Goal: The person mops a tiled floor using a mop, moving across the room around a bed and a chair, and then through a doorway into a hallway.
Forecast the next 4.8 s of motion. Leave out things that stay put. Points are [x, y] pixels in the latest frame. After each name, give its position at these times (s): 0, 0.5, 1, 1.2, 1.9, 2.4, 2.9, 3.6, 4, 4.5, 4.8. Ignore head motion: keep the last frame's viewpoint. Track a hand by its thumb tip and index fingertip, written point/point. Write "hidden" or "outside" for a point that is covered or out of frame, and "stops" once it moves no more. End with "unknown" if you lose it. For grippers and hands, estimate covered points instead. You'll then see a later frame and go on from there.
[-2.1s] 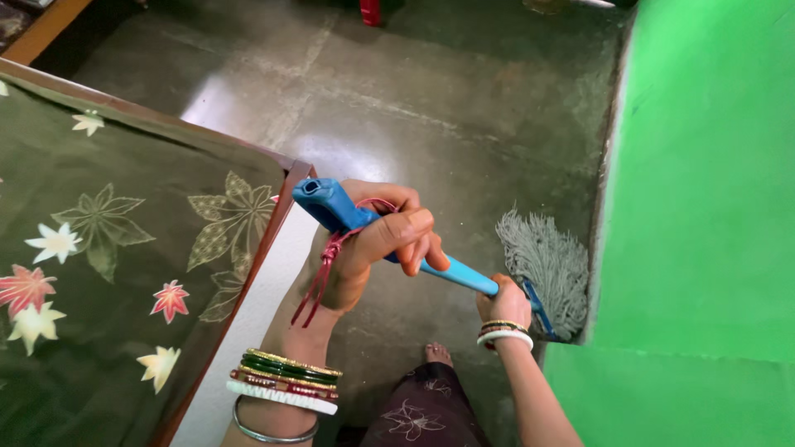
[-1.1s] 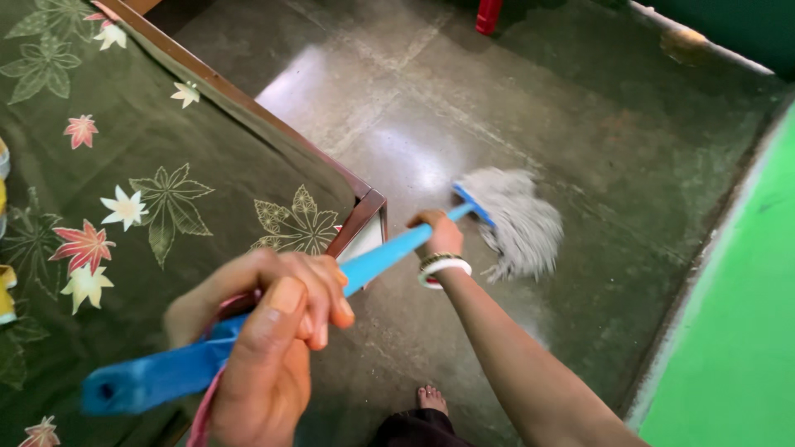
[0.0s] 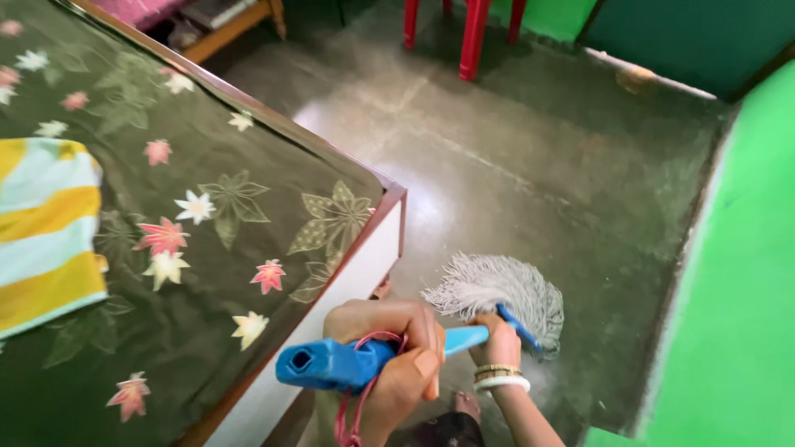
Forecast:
string mop with blue handle: [478, 335] [529, 242] [491, 266] [469, 313] [554, 266] [599, 208] [494, 219] [479, 184] [524, 125] [515, 137] [499, 199]
left hand: [433, 350]/[421, 372] [508, 253]/[509, 257] [420, 283]/[429, 299] [393, 368]/[385, 381] [511, 293]/[502, 308] [576, 229]/[573, 233] [472, 249]/[460, 266] [506, 198]/[495, 213] [551, 126]/[552, 117] [494, 201]/[497, 190] [427, 275]/[432, 261]
right hand: [471, 340]/[468, 330] [525, 257]/[519, 250] [486, 279]/[482, 268] [463, 315]/[465, 307] [539, 290]/[530, 278] [584, 218]/[572, 225] [476, 229]/[469, 229] [467, 209]/[460, 202] [511, 162]/[502, 140] [477, 200]/[485, 194] [443, 258]/[455, 251]

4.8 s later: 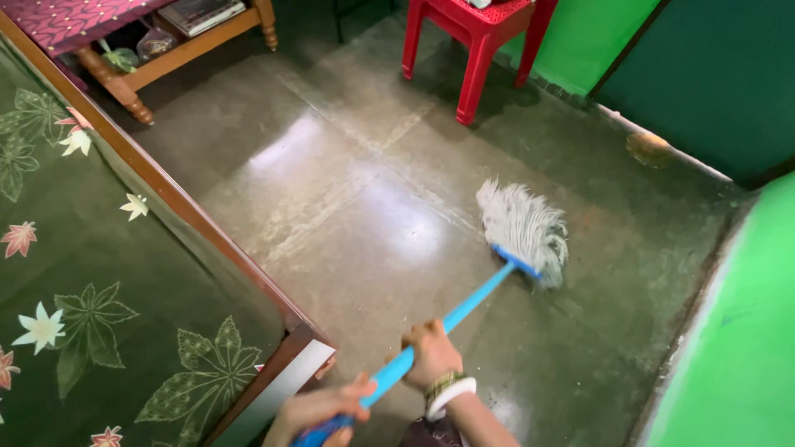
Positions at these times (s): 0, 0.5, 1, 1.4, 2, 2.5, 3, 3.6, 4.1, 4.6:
string mop with blue handle: [462, 310] [533, 292] [610, 228] [581, 239] [550, 299] [619, 267] [689, 236] [659, 242] [640, 270] [697, 236]
left hand: [349, 420]/[359, 401] [481, 367]/[488, 358] [579, 281]/[585, 272] [529, 284]/[540, 282] [521, 389]/[525, 381] [603, 348]/[605, 340] [699, 314]/[703, 300] [660, 294]/[656, 283] [663, 356]/[658, 353] [685, 319]/[686, 317]
right hand: [390, 361]/[407, 354] [492, 314]/[493, 309] [575, 262]/[575, 250] [535, 274]/[536, 264] [508, 345]/[505, 344] [585, 300]/[582, 287] [650, 284]/[647, 267] [605, 273]/[606, 263] [607, 303]/[611, 291] [652, 269]/[650, 258]

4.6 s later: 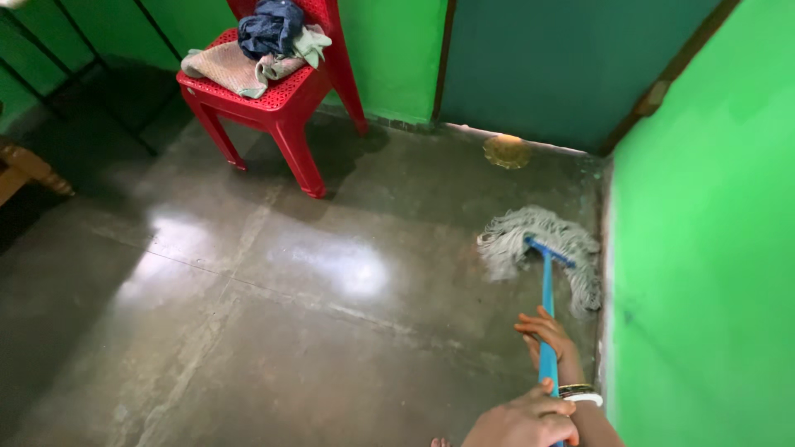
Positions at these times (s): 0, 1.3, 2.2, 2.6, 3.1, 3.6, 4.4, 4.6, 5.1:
string mop with blue handle: [548, 300] [441, 332] [504, 239] [469, 264] [353, 388] [391, 272] [384, 240] [326, 289] [244, 355]
left hand: [560, 444]/[561, 439] outside [490, 315]/[481, 310] [436, 351]/[430, 345] outside [409, 388]/[397, 391] [362, 349]/[356, 347] [243, 400]/[237, 411] outside
right hand: [527, 336]/[521, 326] [428, 351]/[426, 334] [486, 270]/[482, 262] [449, 293]/[442, 285] [348, 408]/[344, 395] [397, 312]/[383, 307] [382, 278]/[375, 273] [315, 318]/[309, 308] [291, 369]/[264, 366]

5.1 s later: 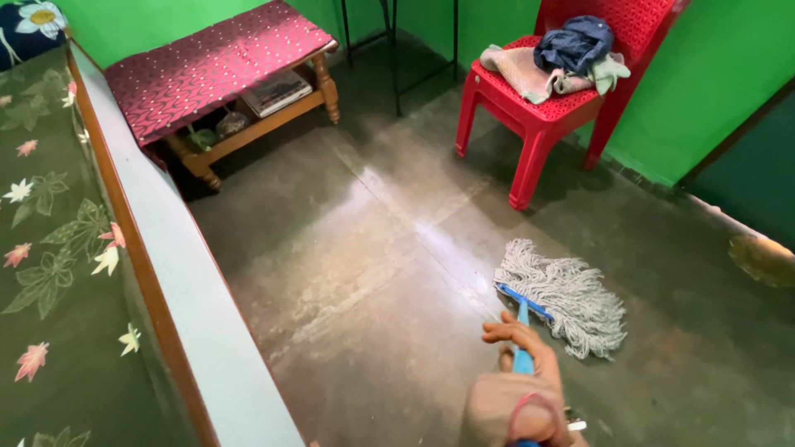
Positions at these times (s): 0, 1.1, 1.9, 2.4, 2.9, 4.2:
string mop with blue handle: [523, 329] [578, 257] [586, 381] [688, 299] [691, 308] [770, 347]
left hand: [546, 420]/[514, 431] [575, 326]/[578, 322] [494, 446]/[497, 446] [661, 352]/[661, 350] [641, 366]/[656, 353] [748, 402]/[763, 393]
right hand: [508, 359]/[490, 342] [547, 310]/[543, 287] [520, 393]/[520, 375] [656, 317]/[646, 322] [643, 339]/[640, 330] [705, 371]/[696, 367]

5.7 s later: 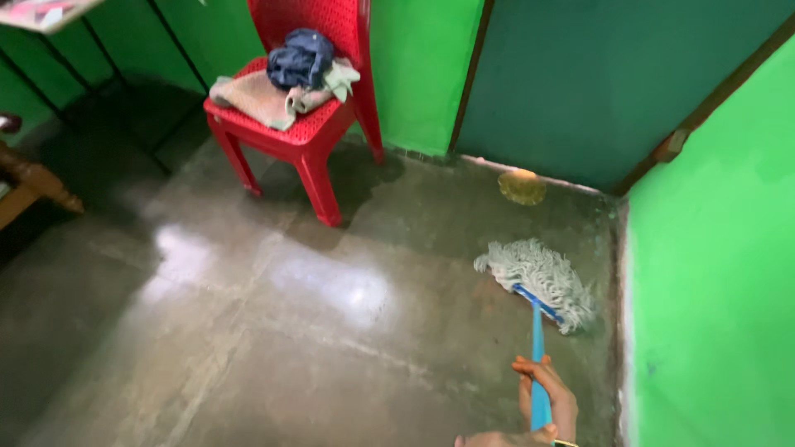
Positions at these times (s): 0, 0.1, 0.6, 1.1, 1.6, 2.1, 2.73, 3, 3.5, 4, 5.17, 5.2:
string mop with blue handle: [538, 348] [551, 336] [578, 251] [570, 280] [519, 421] [564, 331] [568, 269] [561, 315] outside [558, 385] outside outside
left hand: outside [563, 439]/[566, 437] [598, 317]/[595, 303] [571, 351]/[568, 335] outside [560, 400]/[564, 407] [544, 316]/[541, 304] [532, 381]/[525, 371] outside outside outside outside
right hand: [527, 378]/[522, 370] [541, 362]/[533, 352] [568, 260]/[560, 269] [540, 301]/[540, 291] [488, 416]/[499, 409] [542, 333]/[529, 333] [522, 287]/[530, 283] [504, 326]/[511, 320] [485, 439]/[492, 429] [520, 403]/[528, 394] outside outside

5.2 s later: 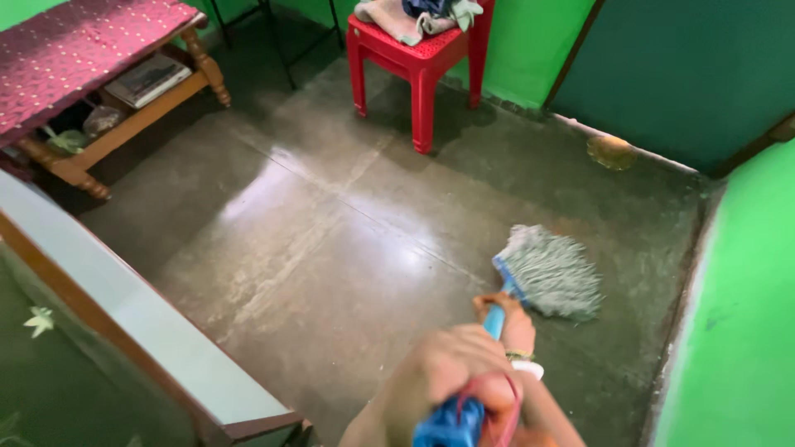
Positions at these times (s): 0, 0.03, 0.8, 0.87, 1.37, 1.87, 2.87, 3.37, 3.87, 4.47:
string mop with blue handle: [499, 308] [489, 319] [479, 254] [480, 244] [493, 232] [389, 345] [446, 255] [419, 241] [313, 356] [441, 324]
left hand: [506, 433]/[493, 410] outside/[486, 424] [522, 330]/[500, 339] [523, 304]/[499, 314] [508, 287]/[505, 275] [295, 383]/[280, 402] [463, 352]/[449, 343] [369, 305]/[371, 310] [155, 417]/[149, 427] [364, 350]/[362, 365]
right hand: [478, 306]/[485, 303] [470, 312]/[476, 310] [472, 270]/[465, 262] [474, 261]/[469, 253] [487, 229]/[487, 230] [386, 332]/[398, 325] [448, 265]/[438, 264] [419, 256]/[418, 251] [331, 341]/[345, 340] [445, 325]/[446, 319]

